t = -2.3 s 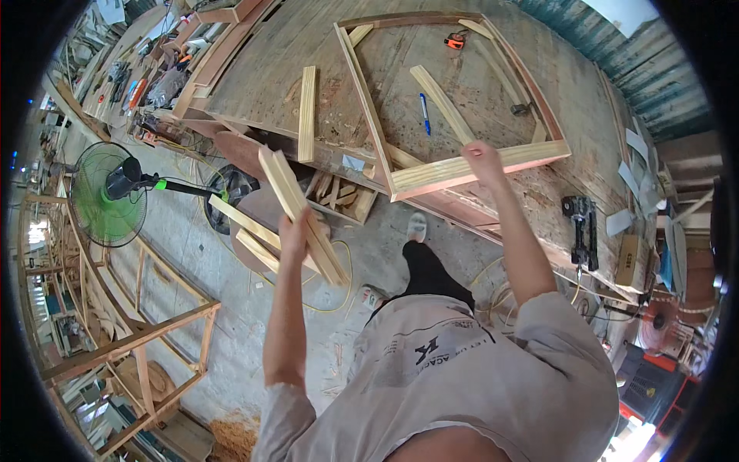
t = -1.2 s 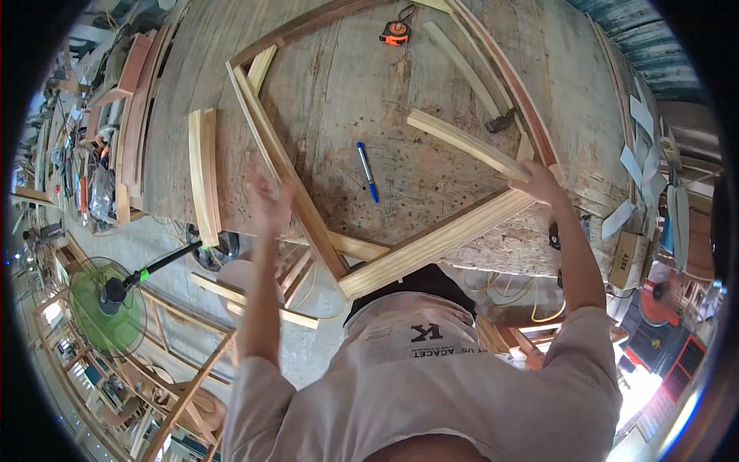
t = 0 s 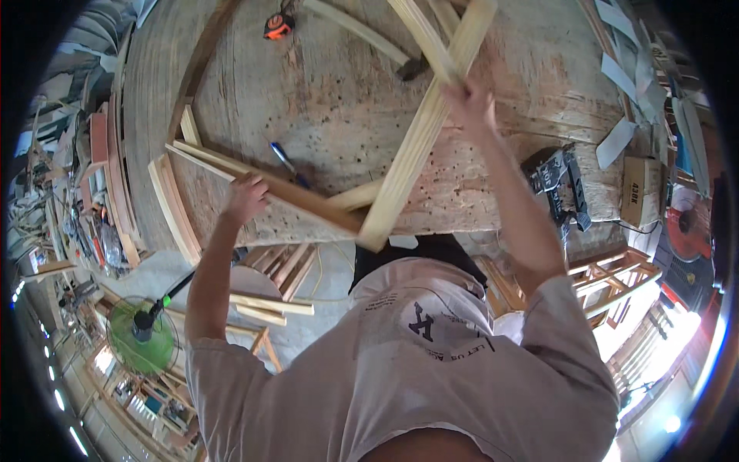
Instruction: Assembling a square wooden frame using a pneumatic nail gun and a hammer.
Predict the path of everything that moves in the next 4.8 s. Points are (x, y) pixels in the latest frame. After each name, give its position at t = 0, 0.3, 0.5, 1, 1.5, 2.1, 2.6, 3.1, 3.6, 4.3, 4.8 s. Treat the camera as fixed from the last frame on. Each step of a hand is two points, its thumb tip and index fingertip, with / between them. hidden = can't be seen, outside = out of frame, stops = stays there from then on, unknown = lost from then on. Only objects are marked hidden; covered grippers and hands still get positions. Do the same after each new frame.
square wooden frame: (329, 98) (366, 137) stops
short pale wooden plank: (425, 37) (396, 124) (395, 190) (413, 213) (415, 213) (413, 212) (416, 212) (430, 209) (416, 216) (416, 223) (418, 222)
black pneumatic nail gun: (558, 187) (558, 187) (558, 187) (558, 187) (558, 187) (558, 187) (557, 192) (570, 195) (582, 128) (450, 139) (456, 135)
left hand: (267, 199)/(261, 193) (379, 205)/(363, 182) (427, 198)/(405, 180) (446, 222)/(422, 204) (451, 220)/(425, 201) (449, 221)/(422, 203) (448, 220)/(419, 205) (463, 221)/(435, 207) (447, 230)/(429, 207) (444, 233)/(432, 212) (446, 233)/(434, 212)
right hand: (440, 88)/(453, 84) (455, 155)/(462, 128) (447, 206)/(450, 173) (548, 188)/(551, 182) (519, 191)/(520, 184) (531, 182)/(535, 176) (544, 189)/(558, 175) (559, 196)/(577, 181) (592, 128)/(612, 116) (498, 145)/(479, 117) (498, 139)/(484, 110)

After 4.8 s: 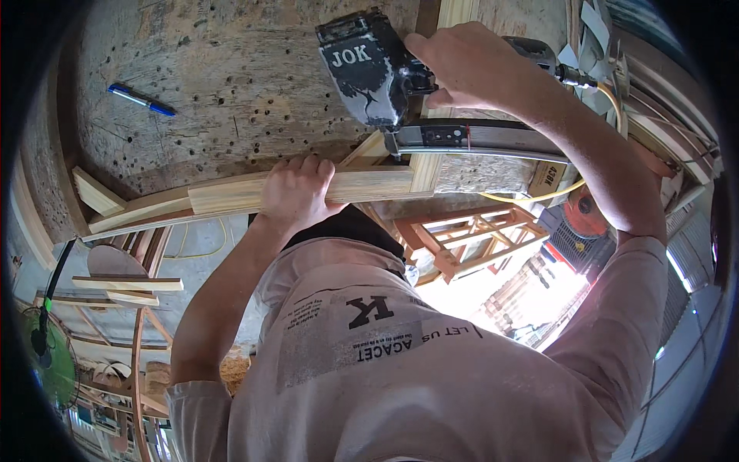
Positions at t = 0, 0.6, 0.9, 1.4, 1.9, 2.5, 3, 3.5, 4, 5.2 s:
short pale wooden plank: (300, 187) (302, 186) (300, 184) (305, 179) (307, 180) (306, 179) (304, 179) (308, 177) (294, 172) (322, 170)
black pneumatic nail gun: (416, 87) (420, 90) (475, 132) (503, 243) (482, 256) (488, 256) (480, 254) (452, 256) (367, 311) (366, 296)
left hand: (337, 202)/(322, 175) (338, 200)/(323, 173) (338, 198)/(314, 170) (335, 194)/(317, 162) (327, 196)/(319, 166) (328, 197)/(321, 164) (331, 196)/(322, 166) (334, 199)/(317, 157) (216, 200)/(207, 162) (316, 188)/(320, 136)
right hand: (437, 93)/(431, 52) (443, 91)/(433, 52) (484, 181)/(476, 148) (511, 245)/(486, 237) (513, 240)/(475, 230) (519, 244)/(479, 224) (511, 229)/(484, 231) (459, 249)/(446, 233) (361, 308)/(361, 290) (367, 292)/(360, 282)

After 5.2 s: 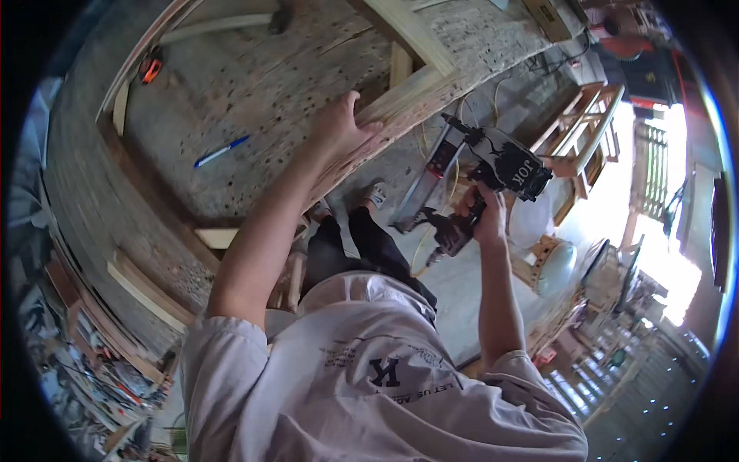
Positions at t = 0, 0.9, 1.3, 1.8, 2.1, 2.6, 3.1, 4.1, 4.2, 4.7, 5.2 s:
square wooden frame: (260, 98) (260, 98) (260, 98) (260, 98) (260, 98) (260, 98) (260, 98) (260, 98) (260, 98) (245, 98) (267, 74)
short pale wooden plank: (375, 113) (387, 94) (378, 104) (373, 104) (362, 115) (353, 125) (348, 124) (356, 115) (356, 115) (354, 118) (362, 109)
black pneumatic nail gun: (479, 179) (448, 164) (434, 176) (415, 190) (404, 197) (383, 211) (364, 225) (373, 235) (404, 229) (597, 213) (539, 118)
left hand: (380, 126)/(357, 96) (401, 109)/(379, 80) (350, 149)/(327, 122) (352, 145)/(329, 115) (323, 174)/(305, 146) (307, 192)/(295, 157) (304, 187)/(290, 152) (170, 230)/(175, 224) (183, 218)/(187, 213) (319, 157)/(301, 143) (353, 140)/(332, 131)
right hand: (482, 182)/(472, 179) (454, 163)/(432, 153) (443, 173)/(422, 162) (428, 184)/(407, 174) (414, 190)/(395, 182) (398, 203)/(377, 195) (378, 221)/(363, 224) (398, 226)/(371, 223) (434, 220)/(404, 215) (581, 211)/(583, 202) (538, 117)/(535, 119)

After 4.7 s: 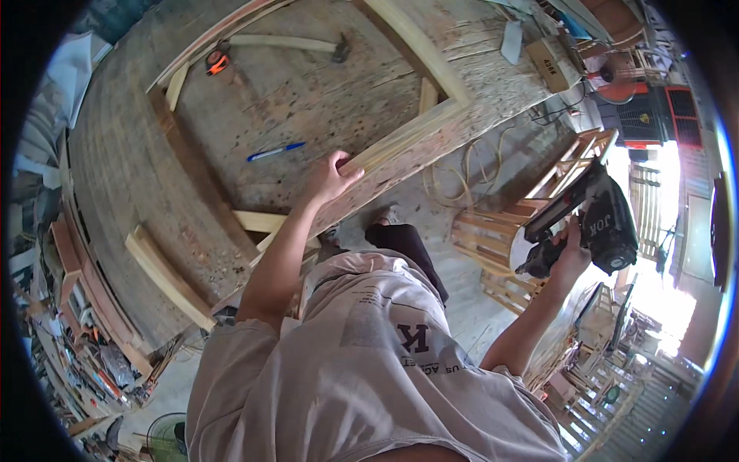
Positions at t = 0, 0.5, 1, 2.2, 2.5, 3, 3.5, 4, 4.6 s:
square wooden frame: (303, 110) (308, 107) (301, 99) (299, 103) (281, 99) (267, 103) (275, 104) (268, 98) (302, 49)
short pale wooden plank: (398, 141) (398, 142) (402, 142) (382, 152) (218, 10) stops
black pneumatic nail gun: (587, 225) (545, 144) (508, 69) stops
blue and white pen: (276, 151) (276, 151) (276, 151) (276, 151) (276, 151) (276, 131) (269, 219) (372, 183) (199, 156)
left hand: (362, 171)/(345, 158) (390, 163)/(370, 154) (403, 152)/(380, 148) (339, 162)/(338, 174) (239, 142)/(221, 152) (274, 148)/(267, 144) (287, 215)/(290, 229) (391, 184)/(348, 201) (228, 150)/(210, 162)
right hand: (573, 219)/(574, 213) (538, 154)/(536, 157) (504, 82)/(506, 67) (408, 67)/(415, 65) (370, 99)/(381, 98) (360, 104)/(371, 105) (363, 64)/(366, 61) (391, 39)/(364, 22) (377, 115)/(388, 95)

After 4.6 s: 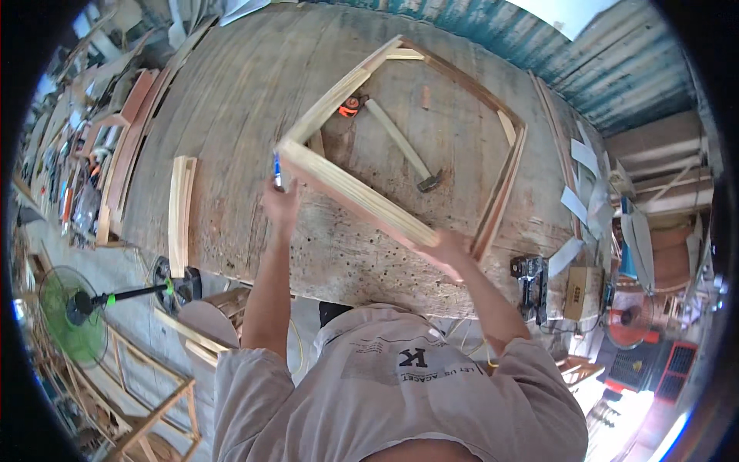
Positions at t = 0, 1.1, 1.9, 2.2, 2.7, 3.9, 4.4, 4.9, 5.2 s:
square wooden frame: (410, 150) (390, 163) stops
blue and white pen: (277, 171) (381, 240) (421, 252) (420, 250) (400, 254) (400, 250) (365, 235) (291, 241) (293, 256)
left hand: (298, 183)/(280, 177) (385, 247)/(375, 245) (417, 258)/(407, 257) (417, 256)/(407, 255) (397, 262)/(387, 262) (392, 260)/(379, 263) (362, 245)/(354, 247) (303, 260)/(287, 244) (300, 273)/(289, 245)
right hand: (413, 252)/(434, 241) (667, 358)/(660, 359) (660, 359)/(648, 367) (662, 351)/(648, 363) (586, 246)/(564, 247) (478, 259)/(476, 263) (451, 278)/(451, 278) (417, 262)/(429, 243) (425, 257)/(435, 238)

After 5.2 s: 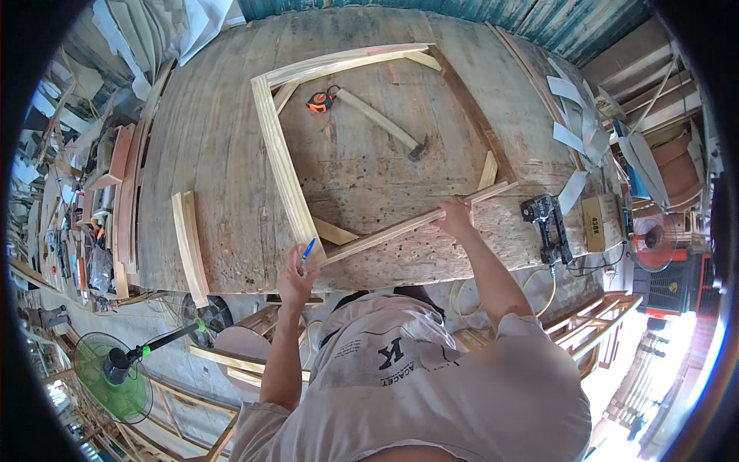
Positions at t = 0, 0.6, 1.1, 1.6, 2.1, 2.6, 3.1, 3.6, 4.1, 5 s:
square wooden frame: (379, 148) (381, 143) (365, 161) (374, 155) stops
short pale wooden plank: (187, 249) (187, 249) (178, 245) (382, 183) (379, 230) (375, 243) (379, 236) (379, 230) (371, 232) (379, 232)
blue and white pen: (305, 255) (244, 234) (256, 215) stops
left hand: (317, 272)/(299, 247) (255, 244)/(245, 238) (185, 264)/(173, 268) (366, 213)/(345, 199) (365, 245)/(344, 236) (362, 253)/(344, 248) (366, 247)/(348, 246) (373, 235)/(347, 236) (372, 239)/(345, 231) (372, 241)/(346, 234)
right hand: (433, 226)/(438, 205) (429, 234)/(437, 214) (416, 235)/(422, 216) (424, 237)/(429, 217) (477, 211)/(479, 207) (455, 205)/(459, 207) (454, 205)/(459, 209) (450, 210)/(453, 208) (425, 223)/(429, 213) (465, 221)/(465, 217)

